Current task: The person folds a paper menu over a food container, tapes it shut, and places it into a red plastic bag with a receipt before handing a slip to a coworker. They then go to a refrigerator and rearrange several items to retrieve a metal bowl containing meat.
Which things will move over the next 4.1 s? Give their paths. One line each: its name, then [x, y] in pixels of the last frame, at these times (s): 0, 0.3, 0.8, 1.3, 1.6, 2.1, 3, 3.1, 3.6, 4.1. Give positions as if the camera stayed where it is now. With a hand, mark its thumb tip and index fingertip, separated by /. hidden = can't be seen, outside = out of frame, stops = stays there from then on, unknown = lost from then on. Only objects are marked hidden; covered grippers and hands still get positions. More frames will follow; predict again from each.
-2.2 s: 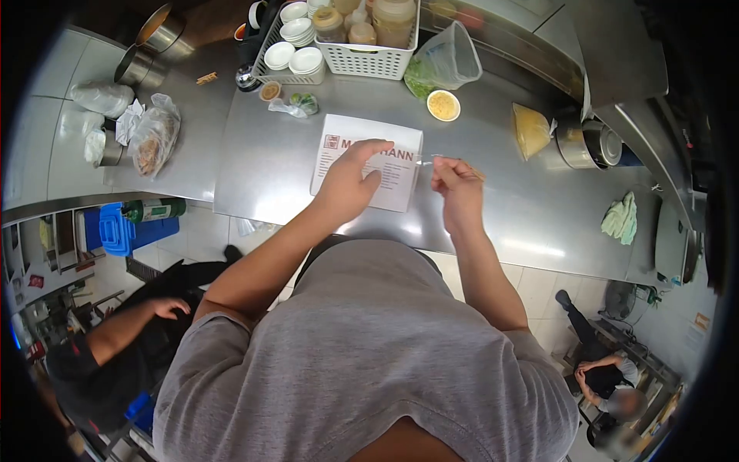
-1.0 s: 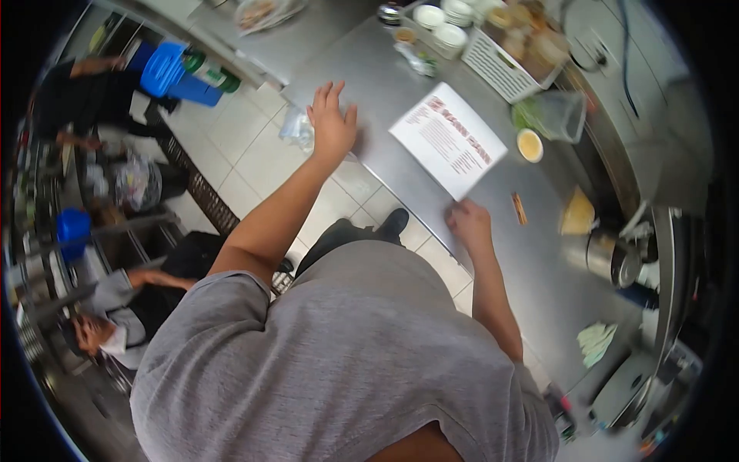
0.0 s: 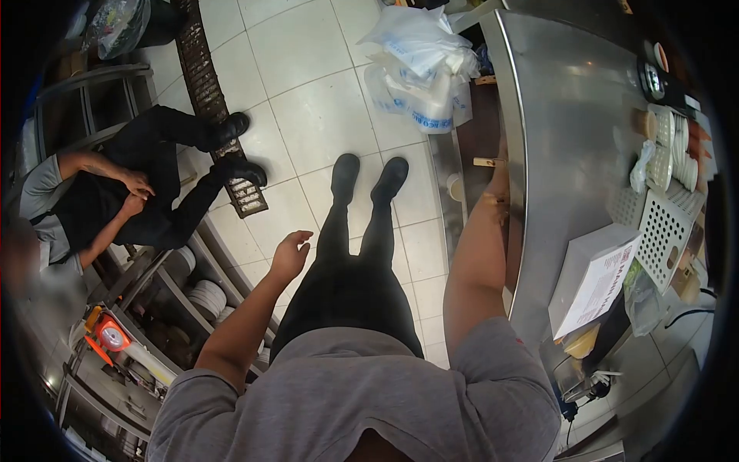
red plastic bag: hidden hidden hidden [439, 149] [390, 226] [507, 460] [554, 446] [547, 444] [533, 461] outside
left hand: [308, 242]/[309, 231] [316, 238]/[318, 229] [314, 243]/[315, 235] [377, 189]/[382, 185] [397, 204]/[397, 193] outside [578, 455]/[579, 438] [571, 451]/[573, 432] outside/[537, 457] outside
right hand: [510, 130]/[526, 134] [508, 146]/[520, 149] [516, 148]/[521, 150] [384, 203]/[387, 201] [393, 284]/[400, 276] [512, 427]/[519, 420] [554, 410]/[564, 400] [557, 440]/[566, 428] outside/[541, 459] outside

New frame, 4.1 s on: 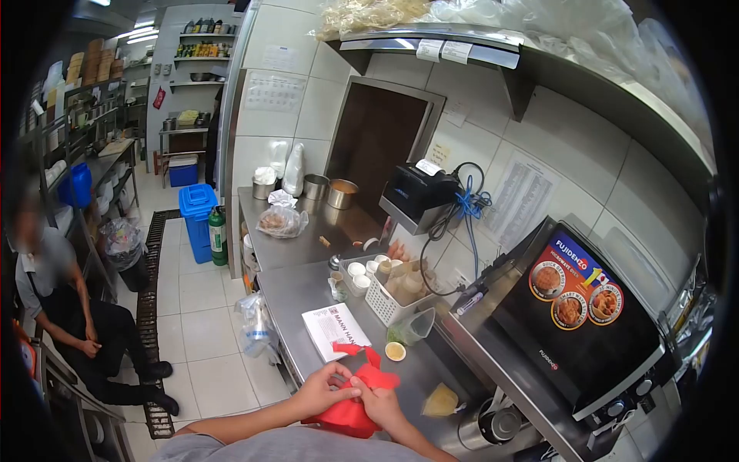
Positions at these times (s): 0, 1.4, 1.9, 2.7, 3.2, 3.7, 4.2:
white Mann Hann takeout box: [336, 330] [336, 330] [336, 330] [319, 334] [365, 279] [299, 311] [322, 334]
red plastic bag: [358, 398] [345, 384] [307, 382] [311, 375] [319, 345] [302, 343] [326, 350]
left hand: [358, 389]/[351, 373] [333, 375]/[342, 364] [264, 346]/[269, 336] [291, 326]/[302, 323] [308, 300]/[323, 299] [312, 292]/[319, 295] [313, 301]/[319, 290]
right hand: [355, 378]/[355, 378] [390, 369]/[388, 358] [368, 392]/[372, 378] [329, 325]/[330, 334] [366, 283]/[375, 283] [307, 307]/[311, 302] [331, 332]/[331, 324]

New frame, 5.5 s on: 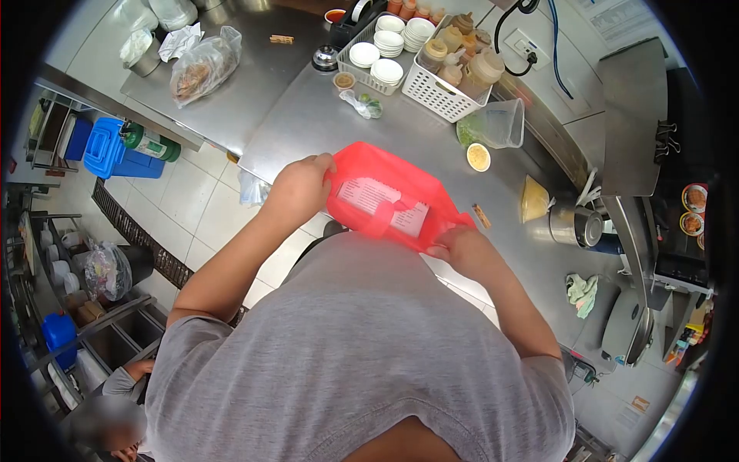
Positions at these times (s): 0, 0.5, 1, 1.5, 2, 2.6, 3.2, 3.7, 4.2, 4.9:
red plastic bag: [390, 199] [433, 207] [406, 185] [392, 183] stops
white order slip: hidden hidden hidden hidden [204, 97] [194, 162] [201, 179] [254, 218] [328, 285] [355, 277]
white paper receipt: hidden hidden hidden hidden hidden hidden hidden [393, 189] [376, 170] [376, 170]
small packet of green citrus: [363, 104] [363, 104] [363, 104] [363, 104] [363, 104] [363, 104] [363, 104] [363, 104] [363, 104] [412, 194]
left hand: [323, 175]/[330, 163] [405, 175]/[409, 159] [346, 174]/[341, 145] [191, 197]/[159, 143] [94, 157]/[229, 46] [161, 169]/[151, 144] [184, 198]/[154, 157] [239, 236]/[216, 177] [318, 297]/[309, 253] [342, 295]/[349, 249]

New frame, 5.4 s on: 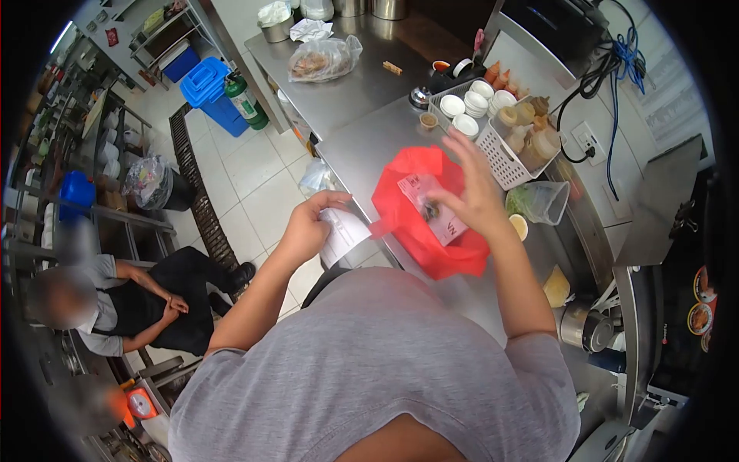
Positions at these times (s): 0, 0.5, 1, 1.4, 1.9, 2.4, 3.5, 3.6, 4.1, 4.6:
red plastic bag: [431, 213] [427, 215] [411, 139] [407, 9] [396, 23] stops
white order slip: [343, 234] [277, 156] [225, 128] [196, 112] [203, 80] [201, 69] [191, 81] [174, 95] [71, 257] [79, 418]
wrapped white plastic utensils: hidden hidden hidden hidden hidden outside [390, 11] hidden hidden hidden
left hand: [321, 228]/[347, 197] [268, 151]/[293, 130] [216, 126]/[234, 105] [190, 114]/[201, 94] [196, 82]/[205, 69] [195, 71]/[204, 60] [181, 90]/[179, 79] [164, 103]/[157, 97] [81, 263]/[64, 260] [86, 426]/[73, 423]
right hand: [442, 173]/[444, 152] [447, 242]/[471, 235] [459, 58]/[459, 44] outside outside outside [392, 11]/[399, 12] outside [152, 156]/[149, 154] [123, 244]/[121, 244]

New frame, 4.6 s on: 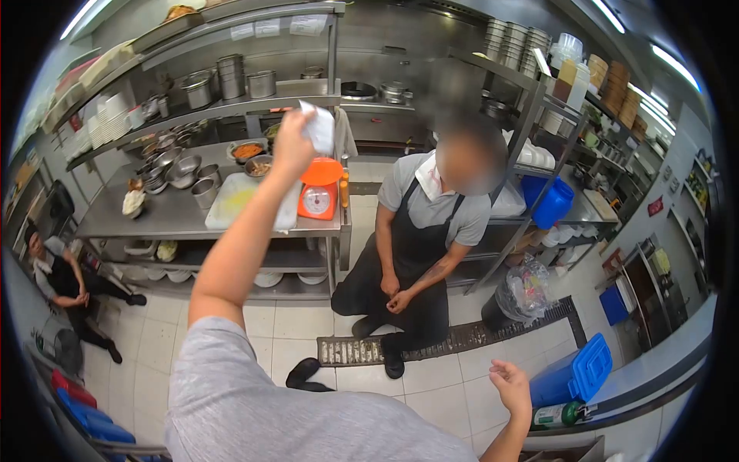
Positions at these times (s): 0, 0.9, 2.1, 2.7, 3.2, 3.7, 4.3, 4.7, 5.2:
white order slip: [318, 128] [302, 30] hidden hidden hidden hidden hidden hidden hidden
clear bag of brown food: outside outside outside outside outside [635, 338] [636, 265] [637, 274] [648, 292]
empty clear plastic bag: hidden hidden hidden hidden hidden [645, 330] [647, 255] [657, 291] [656, 293]
left hand: [302, 133]/[314, 108] [295, 25]/[300, 23] [459, 391]/[472, 385] [546, 428]/[552, 427] [571, 366]/[574, 365] [628, 337]/[638, 324] [638, 255]/[637, 255] [644, 271]/[645, 270] [653, 292]/[649, 294]
right hand: [493, 374]/[495, 362] [405, 368]/[421, 364] outside unknown

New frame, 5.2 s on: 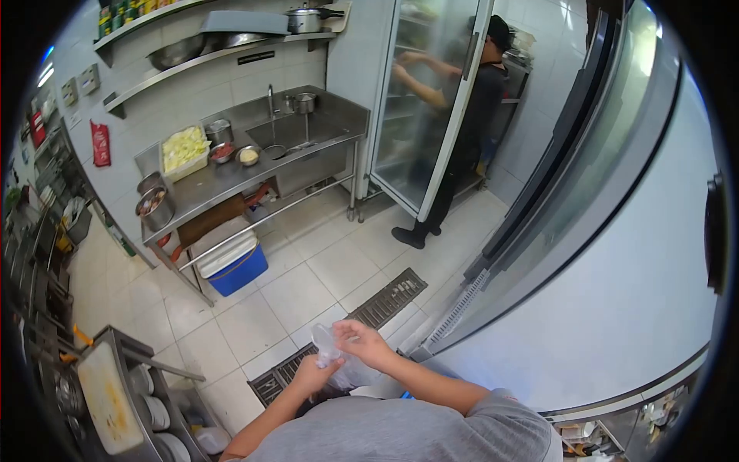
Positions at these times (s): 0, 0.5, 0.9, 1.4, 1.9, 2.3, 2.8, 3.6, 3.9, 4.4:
clear bag of brown food: [331, 367] [319, 298] [334, 282] [367, 303] [385, 319] [380, 319] [376, 321] [367, 318] [373, 320] [363, 320]
empty clear plastic bag: [367, 372] [338, 286] [366, 265] [393, 303] [400, 308] [398, 309] [392, 307] [375, 312] [401, 308] [390, 311]
left hand: [341, 361]/[337, 362] [321, 293]/[322, 293] [329, 284]/[323, 295] [370, 315]/[370, 321] [380, 329]/[380, 329] [373, 330]/[379, 324] [377, 336]/[375, 332] [372, 335]/[371, 336] [371, 330]/[367, 333] [368, 337]/[367, 337]
right hand: [336, 343]/[332, 325] [335, 271]/[336, 271] [346, 286]/[344, 285] [365, 316]/[362, 310] [384, 319]/[388, 311] [383, 317]/[382, 316] [381, 314]/[380, 311] [375, 327]/[378, 320] [394, 321]/[394, 316] [364, 320]/[371, 320]

